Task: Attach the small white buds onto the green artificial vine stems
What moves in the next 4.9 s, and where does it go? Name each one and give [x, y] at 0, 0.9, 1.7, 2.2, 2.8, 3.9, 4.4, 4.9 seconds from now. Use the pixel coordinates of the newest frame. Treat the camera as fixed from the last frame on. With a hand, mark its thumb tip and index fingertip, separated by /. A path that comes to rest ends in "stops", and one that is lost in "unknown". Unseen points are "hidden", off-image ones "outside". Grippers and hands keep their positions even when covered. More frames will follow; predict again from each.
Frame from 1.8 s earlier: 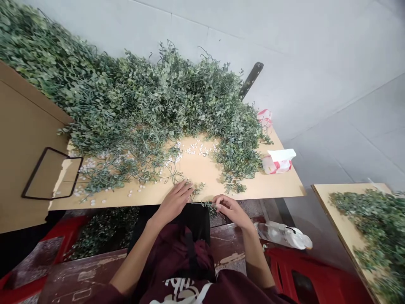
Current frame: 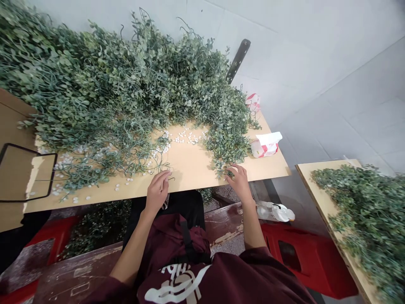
bare green vine stem: [159, 161] [159, 161] [164, 173] [160, 172] [161, 162] [163, 166] stops
green leaf sprig: [224, 171] [198, 186] [173, 204] [146, 216] [153, 183] [175, 181] stops
small white bud: hidden hidden hidden [187, 141] [181, 159] [184, 176] stops
left hand: [168, 180]/[172, 174] [179, 190]/[179, 176] [161, 208]/[163, 198] [138, 212]/[146, 212] [156, 181]/[161, 175] [179, 181]/[183, 182] stops
right hand: [227, 175]/[226, 169] [205, 179]/[202, 180] [173, 184]/[172, 183] [188, 144]/[186, 141] [178, 157]/[181, 158] [183, 175]/[184, 177] stops

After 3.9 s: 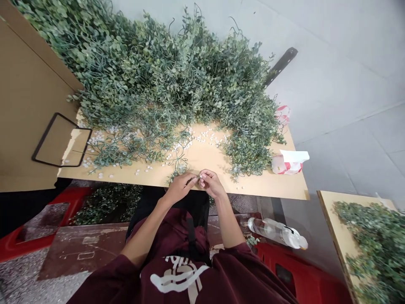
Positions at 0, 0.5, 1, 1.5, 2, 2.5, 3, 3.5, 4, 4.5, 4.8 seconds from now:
small white bud: [201, 176] [200, 177] [200, 177] [200, 176] [199, 176] [198, 176] [198, 177] [197, 178] [196, 178] [194, 182] [193, 183]
left hand: [197, 180]/[198, 182] [196, 179]/[198, 181] [196, 179]/[199, 181] [196, 179]/[198, 182] [195, 179]/[198, 182] [196, 179]/[197, 183] [195, 179]/[197, 183] [194, 179]/[196, 183] [194, 178]/[197, 181] [196, 183]/[194, 183] [194, 186]/[190, 186]
right hand: [201, 175]/[201, 177] [200, 176]/[199, 177] [200, 175]/[200, 177] [200, 175]/[199, 177] [199, 175]/[199, 177] [197, 175]/[198, 177] [197, 176]/[198, 179] [195, 177]/[196, 178] [195, 178]/[196, 178] [212, 150]/[211, 145] [213, 146]/[212, 146]

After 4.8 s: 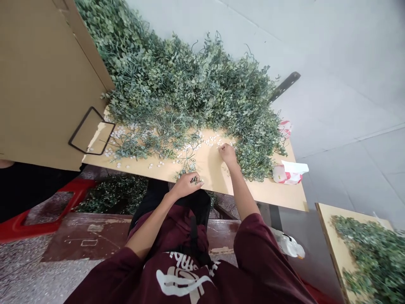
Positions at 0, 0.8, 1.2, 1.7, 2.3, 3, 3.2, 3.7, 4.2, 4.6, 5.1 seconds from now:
bare green vine stem: [187, 159] [190, 162] [199, 165] [202, 169] stops
small white bud: [221, 147] [202, 169] [205, 173] stops
left hand: [201, 184]/[198, 184] [198, 176]/[192, 174] [200, 177]/[201, 173] [198, 178]/[203, 177] stops
right hand: [220, 150]/[219, 150] [200, 170]/[200, 170] [208, 176]/[207, 175] [206, 176]/[205, 176] stops

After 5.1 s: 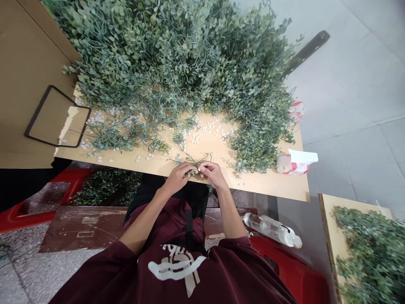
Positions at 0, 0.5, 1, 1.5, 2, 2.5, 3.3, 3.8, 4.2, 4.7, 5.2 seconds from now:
bare green vine stem: [194, 161] [194, 161] [193, 161] [191, 161] [189, 162] [191, 162] [192, 161] [197, 162] [191, 162] [201, 162] [217, 162]
green leaf sprig: [192, 171] [192, 172] [193, 172] [195, 171] [194, 171] [193, 173] [192, 172] [186, 165] [179, 154] stops
left hand: [192, 172]/[197, 172] [192, 172]/[197, 172] [194, 171]/[198, 172] [194, 171]/[198, 172] [193, 172]/[197, 173] [190, 172]/[196, 173] [192, 171]/[196, 172] [187, 165]/[192, 162] [178, 154]/[187, 148] [175, 157]/[186, 150] [174, 158]/[186, 152]
right hand: [200, 168]/[199, 169] [199, 168]/[198, 169] [199, 167]/[199, 169] [199, 167]/[199, 168] [197, 167]/[198, 168] [196, 168]/[197, 169] [197, 169]/[198, 169] [193, 172]/[196, 160] [195, 169]/[195, 164] [205, 165]/[206, 171] [225, 174]/[227, 184]

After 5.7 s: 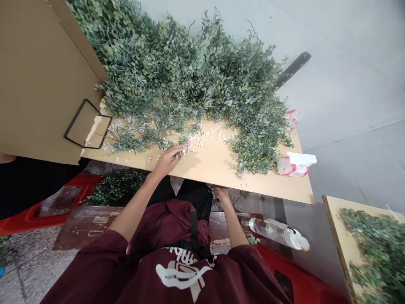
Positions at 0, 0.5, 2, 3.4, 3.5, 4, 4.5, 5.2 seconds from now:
green leaf sprig: [179, 154] [168, 162] [181, 160] [185, 165] [185, 165] [185, 165] [185, 165] [177, 170]
left hand: [181, 155]/[188, 151] [164, 151]/[168, 156] [186, 161]/[187, 157] [185, 167]/[192, 166] [185, 167]/[192, 166] [184, 167]/[192, 166] [184, 167]/[191, 165] [181, 167]/[183, 167]
right hand: [210, 185]/[210, 189] [207, 192]/[205, 189] [190, 156]/[192, 156] [192, 159]/[194, 162] [192, 159]/[194, 162] [192, 159]/[194, 162] [191, 158]/[192, 162] [188, 151]/[186, 150]

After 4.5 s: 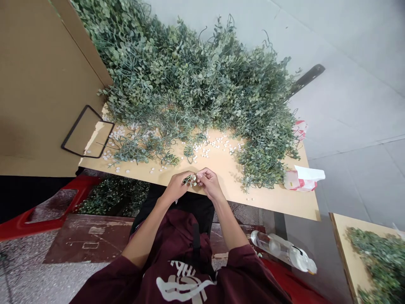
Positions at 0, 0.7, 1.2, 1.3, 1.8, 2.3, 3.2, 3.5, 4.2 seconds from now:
green leaf sprig: [191, 180] [182, 184] hidden hidden hidden hidden hidden hidden hidden
small green leaf sprig: [189, 152] [189, 152] [193, 150] [198, 150] [216, 150] [222, 176] [221, 171] [189, 175] [176, 171]
small green leaf sprig: hidden hidden hidden hidden [217, 151] [222, 173] [232, 177] [205, 178] [182, 188]
left hand: [190, 181]/[197, 180] [187, 182]/[188, 182] [145, 200]/[130, 187] [144, 197]/[137, 186] [175, 193]/[177, 188] [220, 189]/[218, 181] [225, 181]/[221, 171] [197, 181]/[197, 177] [186, 171]/[188, 166]
right hand: [198, 173]/[199, 176] [195, 166]/[192, 163] [193, 159]/[192, 156] [198, 157]/[197, 155] [217, 157]/[215, 156] [223, 186]/[220, 190] [229, 184]/[225, 188] [200, 181]/[198, 183] [218, 161]/[220, 164]

